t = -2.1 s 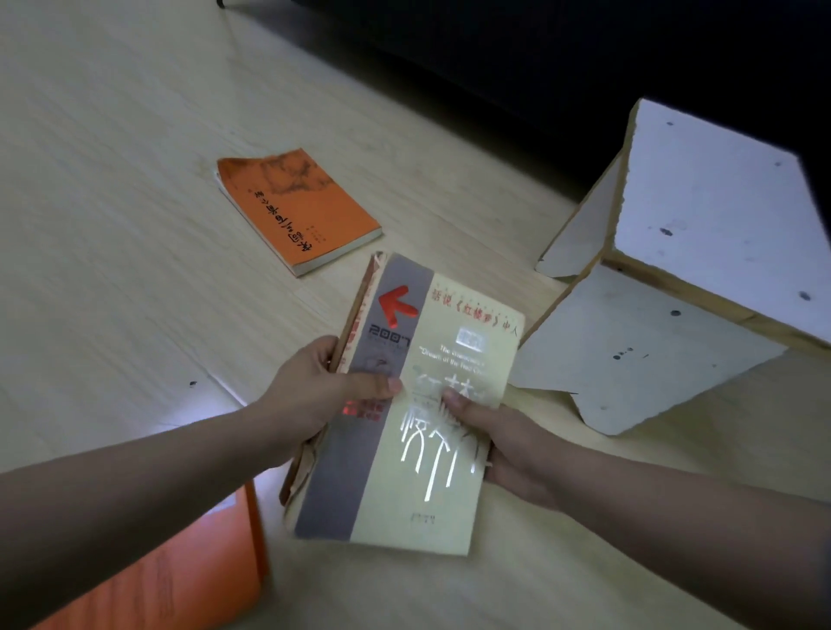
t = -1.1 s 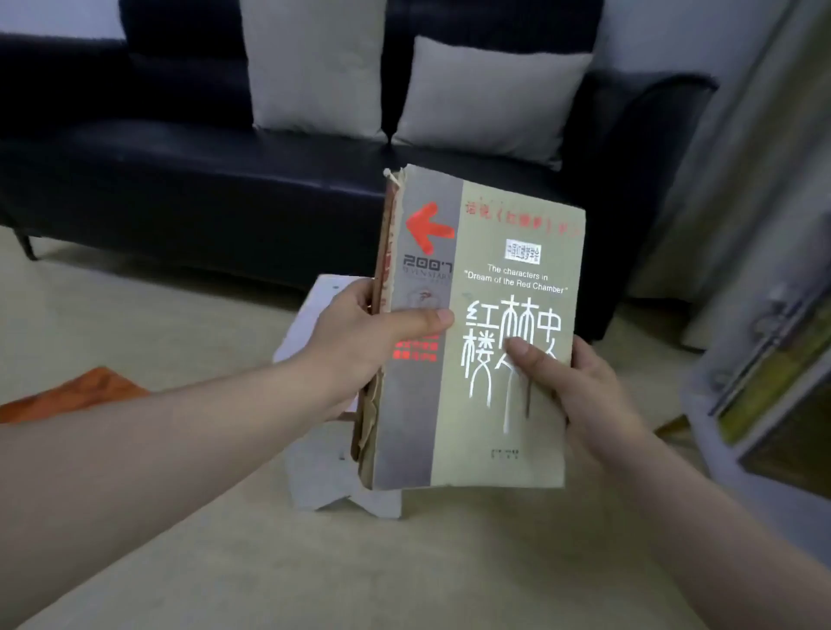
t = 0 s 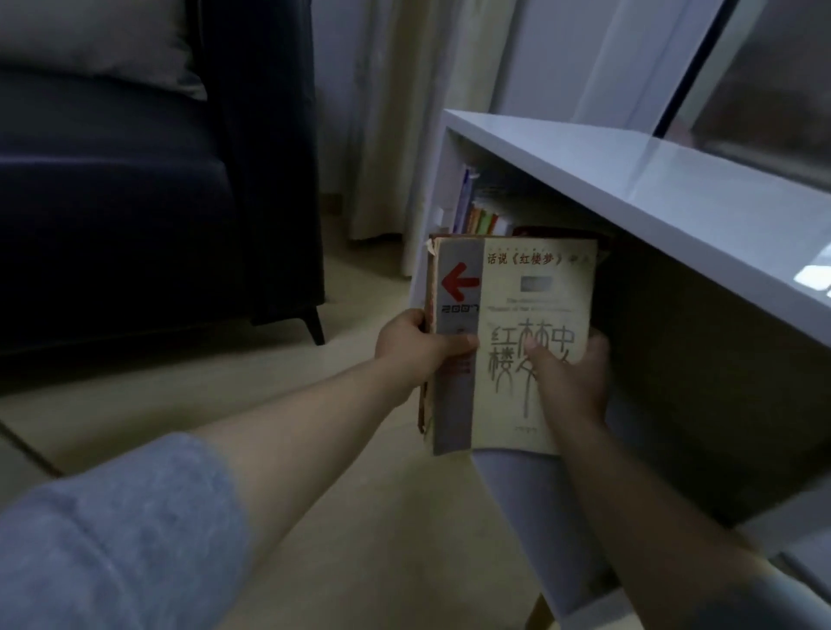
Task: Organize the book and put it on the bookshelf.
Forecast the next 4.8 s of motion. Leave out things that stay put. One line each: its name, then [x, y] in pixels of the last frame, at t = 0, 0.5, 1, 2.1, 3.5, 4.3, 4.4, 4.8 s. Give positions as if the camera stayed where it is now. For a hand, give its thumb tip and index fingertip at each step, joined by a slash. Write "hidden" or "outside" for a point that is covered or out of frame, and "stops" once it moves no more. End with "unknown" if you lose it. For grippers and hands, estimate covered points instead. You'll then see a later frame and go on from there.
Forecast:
cream-and-grey book stacked with a brown book: [510, 344] [526, 354] [548, 349] [543, 325] [547, 331] hidden hidden hidden
left hand: [477, 340]/[452, 326] [495, 364]/[472, 342] [516, 356]/[496, 335] [502, 336]/[482, 326] [435, 383]/[414, 362] outside outside unknown
right hand: [532, 339]/[565, 329] [527, 405]/[579, 407] [515, 395]/[564, 398] [508, 374]/[548, 376] [489, 425]/[518, 404] outside outside unknown

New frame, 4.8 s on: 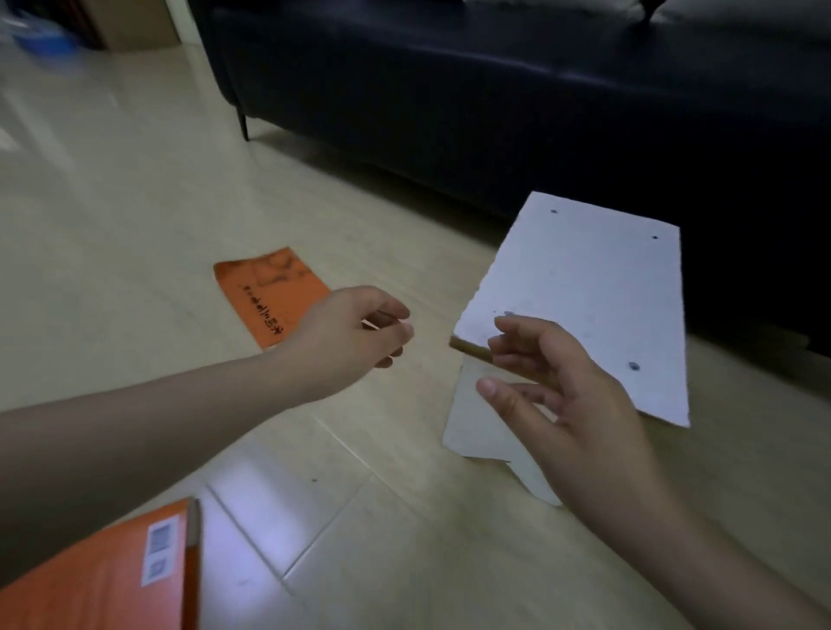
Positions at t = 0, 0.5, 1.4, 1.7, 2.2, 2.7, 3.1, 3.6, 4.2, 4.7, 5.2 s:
orange poetry book with black calligraphy: [275, 296] [275, 296] [272, 296] [265, 306] [239, 333] [237, 333] [236, 335] [252, 340] [278, 356] [285, 352] [285, 380]
orange physics book with white title: [110, 578] [110, 578] [110, 578] [110, 578] [34, 609] [37, 623] [44, 616] [253, 521] [297, 521] [293, 531] [357, 518]
left hand: [407, 323]/[411, 314] [286, 357]/[285, 341] [256, 340]/[256, 346] [232, 358]/[232, 362] [191, 393]/[203, 386] [190, 393]/[201, 387] [196, 394]/[207, 390] [233, 402]/[231, 404] [316, 405]/[318, 373] [302, 392]/[304, 351] [305, 389]/[304, 372]
right hand: [484, 379]/[492, 320] [322, 374]/[325, 336] [246, 462]/[251, 448] [200, 512]/[213, 484] [155, 545]/[180, 499] [172, 541]/[195, 516] [188, 521]/[193, 513] [360, 477]/[366, 474] [345, 508]/[376, 470] [319, 540]/[365, 504] [388, 520]/[406, 505]

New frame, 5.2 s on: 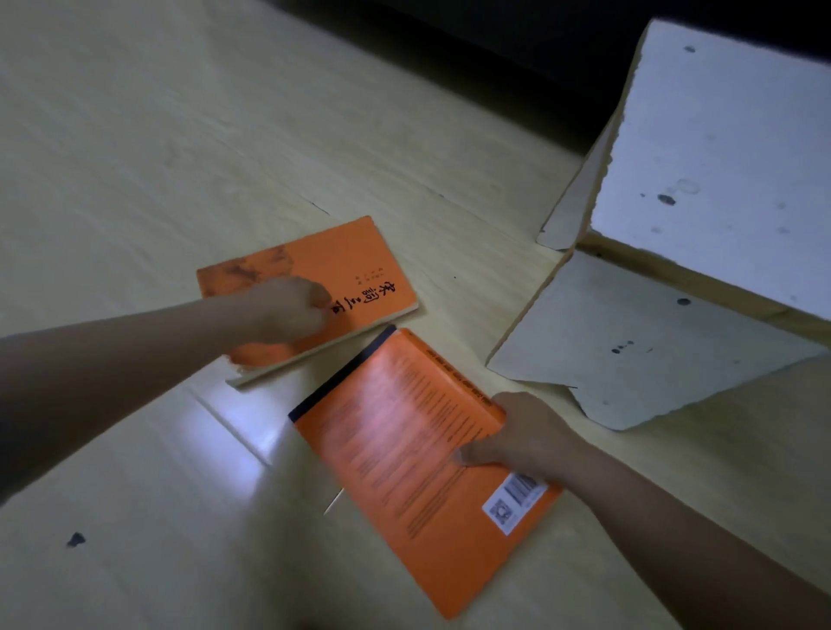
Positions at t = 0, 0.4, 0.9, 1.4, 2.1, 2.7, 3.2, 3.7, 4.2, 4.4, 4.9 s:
orange poetry book with black calligraphy: [312, 296] [319, 305] [314, 340] [348, 360] [348, 360] [348, 360] [348, 360] [348, 360] [318, 430] [316, 441] [285, 213]
orange physics book with white title: [422, 461] [465, 474] [497, 466] [522, 412] [553, 489] [483, 480] [309, 390] [298, 334] [307, 336] [312, 341] [341, 312]
left hand: [330, 306]/[323, 285] [328, 321]/[289, 260] [324, 341]/[254, 312] [391, 328]/[345, 311] [516, 318]/[473, 315] [419, 347]/[429, 326] [308, 313]/[315, 325] [300, 314]/[292, 296] [296, 309]/[289, 327] [317, 312]/[303, 332] [336, 309]/[321, 295]
right hand: [450, 458]/[469, 440] [492, 474]/[506, 450] [514, 454]/[534, 423] [533, 401]/[572, 377] [485, 445]/[502, 429] [488, 414]/[491, 383] [386, 359]/[398, 344] [376, 351]/[386, 338] [367, 344]/[390, 333] [388, 347]/[400, 352] [396, 329]/[420, 315]

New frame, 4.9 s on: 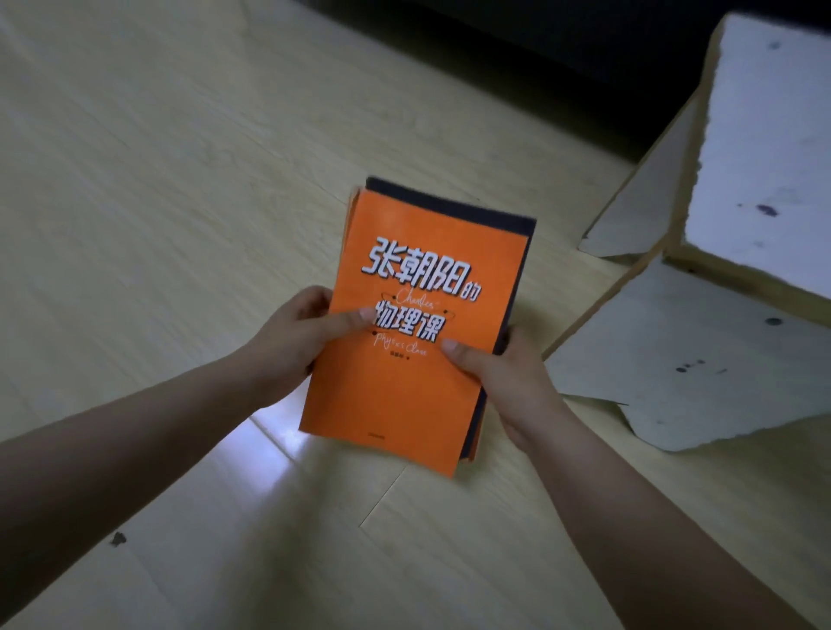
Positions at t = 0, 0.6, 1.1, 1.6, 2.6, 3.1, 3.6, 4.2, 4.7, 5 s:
orange poetry book with black calligraphy: [353, 221] [452, 204] [457, 162] hidden hidden hidden hidden hidden hidden hidden
orange physics book with white title: [413, 327] [436, 323] [425, 324] hidden hidden hidden hidden hidden hidden hidden
left hand: [381, 317]/[361, 301] [414, 325]/[377, 253] [395, 331]/[361, 270] unknown
right hand: [439, 338]/[462, 324] [443, 338]/[503, 280] [445, 350]/[489, 294] [752, 5]/outside unknown

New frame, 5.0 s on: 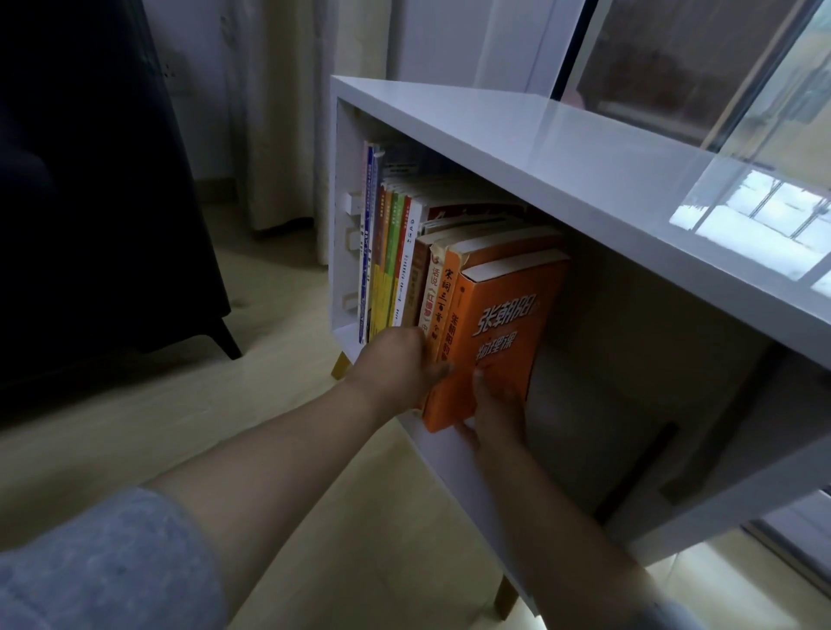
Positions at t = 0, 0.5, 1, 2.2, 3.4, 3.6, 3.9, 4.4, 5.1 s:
orange poetry book with black calligraphy: [448, 292] [435, 316] stops
orange physics book with white title: [496, 340] [458, 332] [458, 332] [458, 332] [458, 332] [458, 332] [458, 332] [458, 332] [450, 326]
left hand: [455, 362]/[431, 358] [390, 368]/[376, 359] [311, 409]/[299, 406] unknown
right hand: [472, 369]/[496, 379] [462, 394]/[473, 381] [377, 400]/[381, 381] unknown

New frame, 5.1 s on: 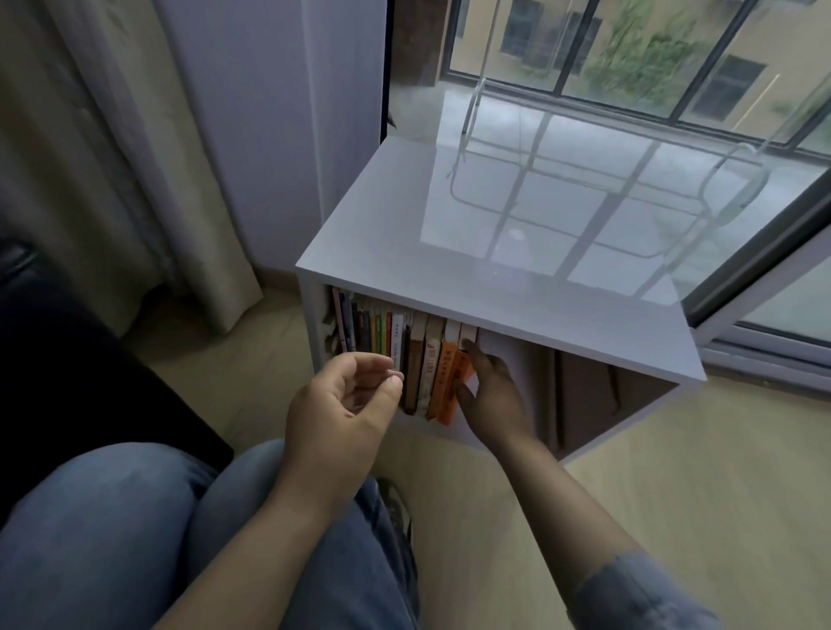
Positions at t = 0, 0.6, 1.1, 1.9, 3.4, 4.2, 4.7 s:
orange physics book with white title: [458, 377] [471, 380] [474, 375] [544, 463] [329, 483] [390, 502] [373, 508]
left hand: [396, 379]/[395, 362] [407, 385]/[405, 367] [405, 382]/[404, 366] [414, 375]/[394, 357] [297, 364]/[334, 411] [303, 405]/[342, 428] [273, 411]/[321, 424]
right hand: [458, 376]/[467, 337] [478, 357]/[493, 355] [474, 372]/[478, 377] [661, 370]/[641, 382] [443, 367]/[364, 368] [515, 444]/[468, 426] [500, 519]/[469, 419]

